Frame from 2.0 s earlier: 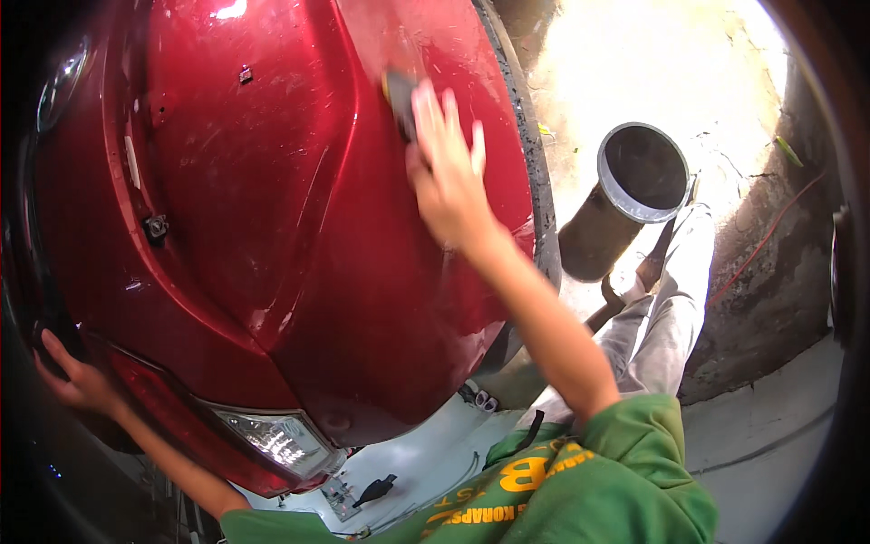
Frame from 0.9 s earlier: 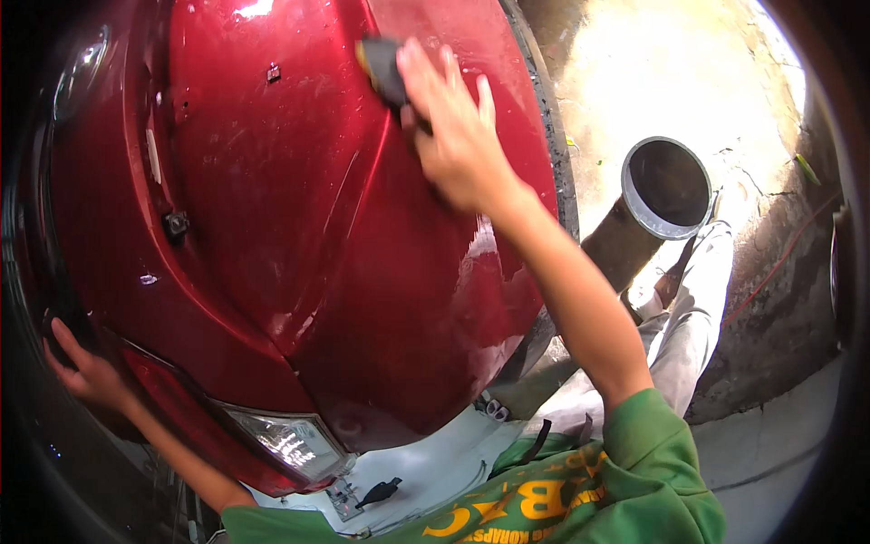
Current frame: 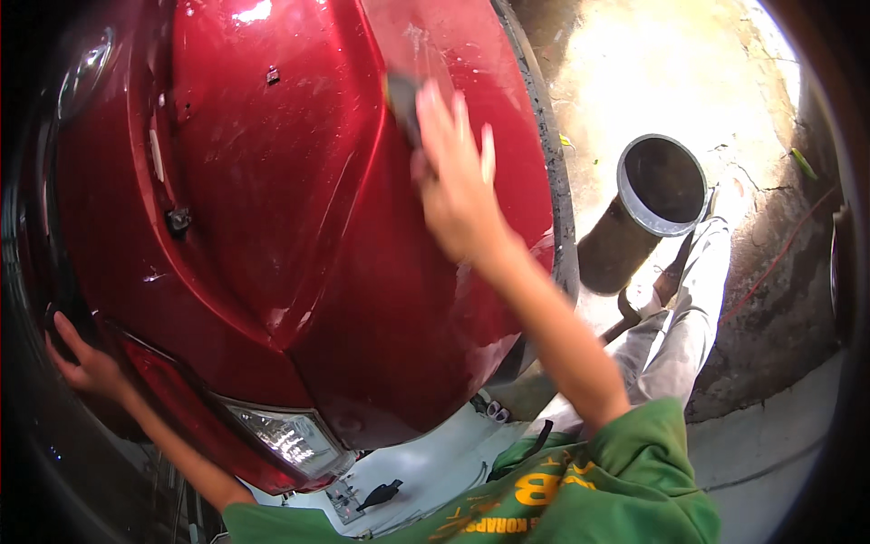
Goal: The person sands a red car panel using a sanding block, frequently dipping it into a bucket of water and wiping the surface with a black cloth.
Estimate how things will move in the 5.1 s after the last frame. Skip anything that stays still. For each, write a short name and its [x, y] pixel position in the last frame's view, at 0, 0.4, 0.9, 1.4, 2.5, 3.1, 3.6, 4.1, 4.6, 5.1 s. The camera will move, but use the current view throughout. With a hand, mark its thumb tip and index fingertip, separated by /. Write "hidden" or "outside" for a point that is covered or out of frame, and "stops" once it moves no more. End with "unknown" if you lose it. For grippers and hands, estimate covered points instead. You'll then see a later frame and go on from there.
yellow sanding block wrapped in dark sandpaper: [405, 109] [434, 157] [447, 226] [448, 214] [364, 265] [379, 123] [431, 53] [422, 90] [370, 207] [360, 240]
left hand: [58, 313]/[52, 316] [65, 317]/[53, 319] [60, 326]/[52, 326] [58, 332]/[53, 327] [58, 325]/[50, 333] [58, 323]/[51, 327] [57, 319]/[51, 317] [56, 316]/[49, 322] [56, 323]/[48, 329] [53, 324]/[47, 325]
right hand: [424, 180]/[430, 110] [436, 210]/[449, 142] [455, 268]/[461, 204] [462, 255]/[462, 190] [407, 234]/[382, 160] [404, 182]/[401, 104] [449, 119]/[446, 59] [444, 159]/[441, 93] [411, 228]/[392, 155] [400, 259]/[379, 188]

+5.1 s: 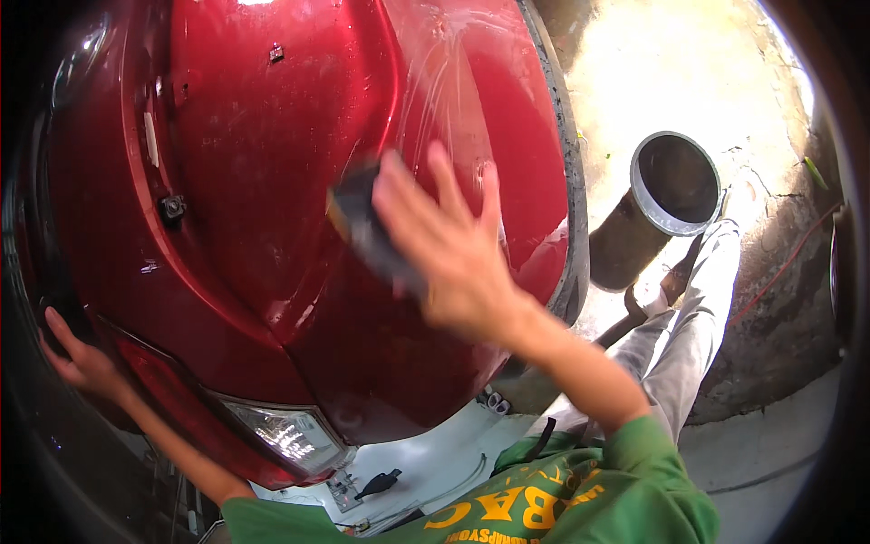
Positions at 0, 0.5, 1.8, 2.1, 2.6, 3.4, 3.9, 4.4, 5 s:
yellow sanding block wrapped in dark sandpaper: [370, 224] [432, 31] [452, 17] [466, 169] [447, 86] [383, 184] [432, 33] [382, 142] [467, 237]
black cloth: [58, 333] [57, 315] [59, 316] [63, 335] [60, 327] [60, 329] [55, 309] [54, 310] [58, 279]
left hand: [49, 309]/[44, 310] [51, 296]/[45, 301] [57, 295]/[51, 297] [56, 312]/[49, 314] [55, 306]/[49, 304] [53, 302]/[49, 305] [54, 289]/[47, 294] [48, 283]/[41, 282] [67, 247]/[45, 258]
right hand: [412, 246]/[393, 169] [444, 114]/[447, 46] [466, 82]/[468, 26] [475, 203]/[480, 136] [459, 150]/[461, 78] [440, 200]/[409, 123] [439, 121]/[431, 51] [421, 201]/[406, 119] [462, 259]/[482, 198]

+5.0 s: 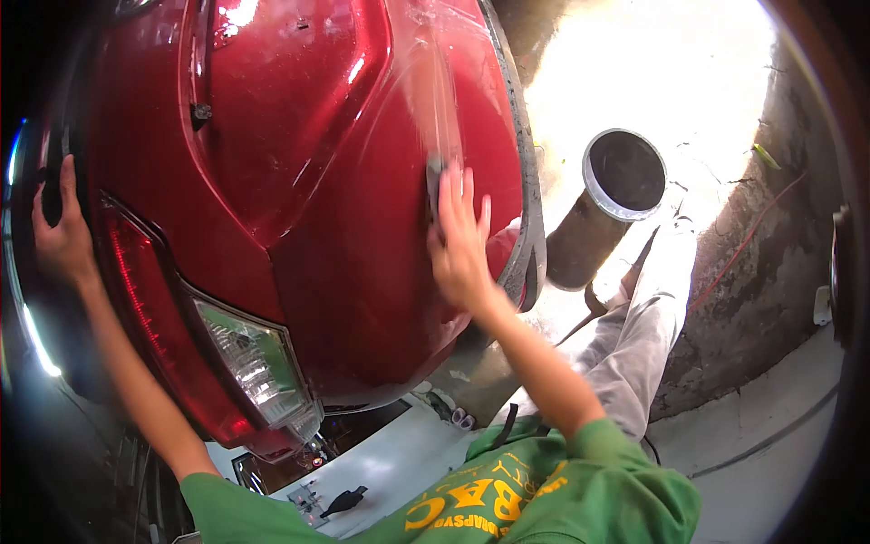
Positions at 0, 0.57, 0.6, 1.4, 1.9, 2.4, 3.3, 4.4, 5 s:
yellow sanding block wrapped in dark sandpaper: [436, 193] [609, 170] [612, 175] [671, 190] [642, 207] [670, 114] [402, 265] [501, 139] [399, 262]
black cloth: [53, 197] [297, 265] [310, 261] [501, 236] [608, 215] [364, 121] [305, 234] [54, 171] [54, 176]
left hand: [73, 163]/[44, 176] [365, 284]/[356, 273] [380, 273]/[373, 263] [545, 254]/[542, 236] [628, 202]/[617, 194] [388, 136]/[394, 77] [355, 241]/[364, 234] [76, 131]/[69, 123] [75, 137]/[65, 131]
right hand: [432, 214]/[450, 159] [615, 168]/[598, 171] [621, 173]/[604, 177] [672, 201]/[676, 192] [664, 214]/[665, 198] [674, 125]/[672, 103] [399, 256]/[418, 208] [495, 139]/[502, 113] [395, 265]/[404, 210]

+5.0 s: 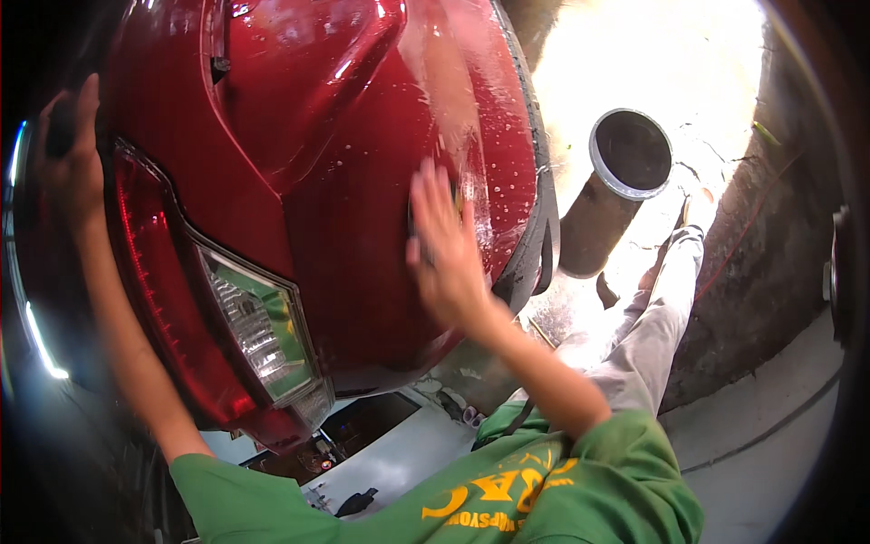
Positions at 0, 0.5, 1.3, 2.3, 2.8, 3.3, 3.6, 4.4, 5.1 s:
yellow sanding block wrapped in dark sandpaper: [419, 224] [546, 165] [424, 224] [511, 98] [653, 161] [733, 85] [486, 22] [481, 37] outside
black cloth: [60, 129] [81, 98] [324, 247] [336, 190] [430, 216] [336, 75] [275, 117] [280, 153] [312, 102]
left hand: [87, 90]/[77, 87] [110, 71]/[101, 49] [383, 272]/[368, 190] [398, 137]/[411, 139] [552, 188]/[555, 162] outside [341, 38]/[382, 27] [307, 56]/[386, 34] [310, 24]/outside
right hand: [414, 230]/[425, 169] [543, 158]/[539, 138] [417, 215]/[431, 137] [542, 142]/[565, 120] [635, 229]/[695, 188] [746, 160]/[759, 133] [681, 55]/outside [672, 241]/outside [655, 49]/outside

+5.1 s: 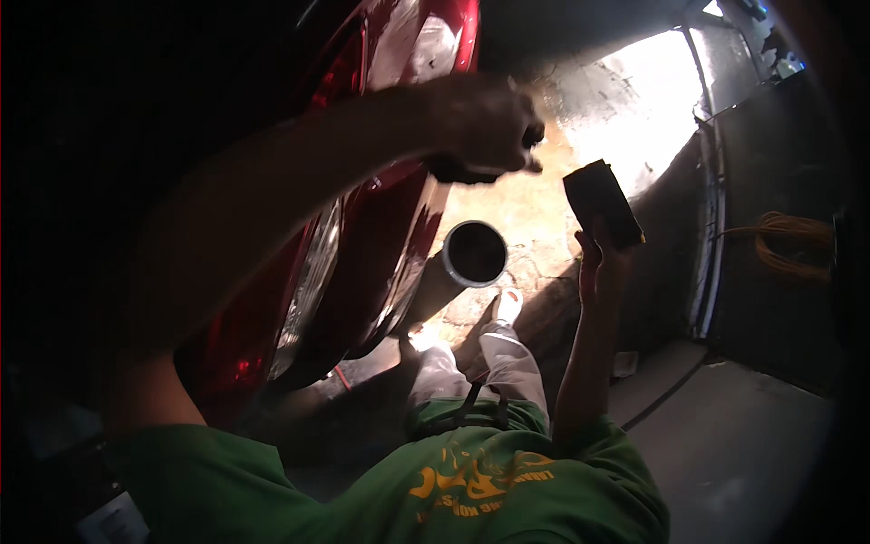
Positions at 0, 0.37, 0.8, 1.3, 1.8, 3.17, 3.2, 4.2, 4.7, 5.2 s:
yellow sanding block wrapped in dark sandpaper: [602, 205] [492, 256] [380, 278] [410, 195] [412, 171] [379, 276] [385, 290] [413, 224] [490, 216] [450, 227]
black cloth: [469, 160] [422, 105] [309, 1] [353, 16] [358, 21] [330, 16] [335, 15] [300, 4] [354, 44] [407, 215]
right hand: [577, 224]/[593, 203] [489, 260]/[492, 247] [381, 284]/[406, 250] [390, 222]/[418, 182] [400, 197]/[431, 158] [366, 295]/[393, 253] [367, 293]/[395, 252] [395, 247]/[424, 215] [494, 222]/[484, 213] [460, 234]/[483, 214]

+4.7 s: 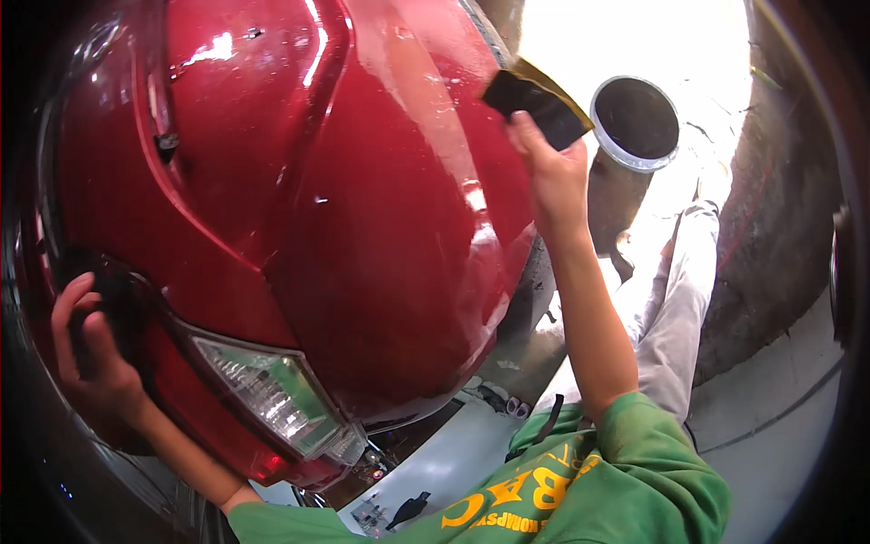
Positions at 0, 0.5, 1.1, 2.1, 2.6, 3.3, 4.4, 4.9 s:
yellow sanding block wrapped in dark sandpaper: [538, 105] [285, 326] [303, 309] [440, 223] [445, 233] [339, 172] [440, 83] [450, 106]
black cloth: [106, 310] [205, 384] [193, 400] [186, 347] [180, 345] [183, 334] [182, 329] [183, 325]
left hand: [92, 318]/[81, 278] [176, 346]/[153, 304] [181, 332]/[190, 306] [127, 320]/[144, 291] [119, 327]/[136, 288] [129, 327]/[136, 280] [152, 289]/[162, 236] [145, 252]/[164, 210]
right hand: [548, 113]/[530, 106] [250, 372]/[221, 347] [318, 326]/[312, 295] [456, 248]/[450, 186] [452, 238]/[453, 175] [360, 198]/[353, 126] [450, 140]/[452, 90] [462, 161]/[460, 112]

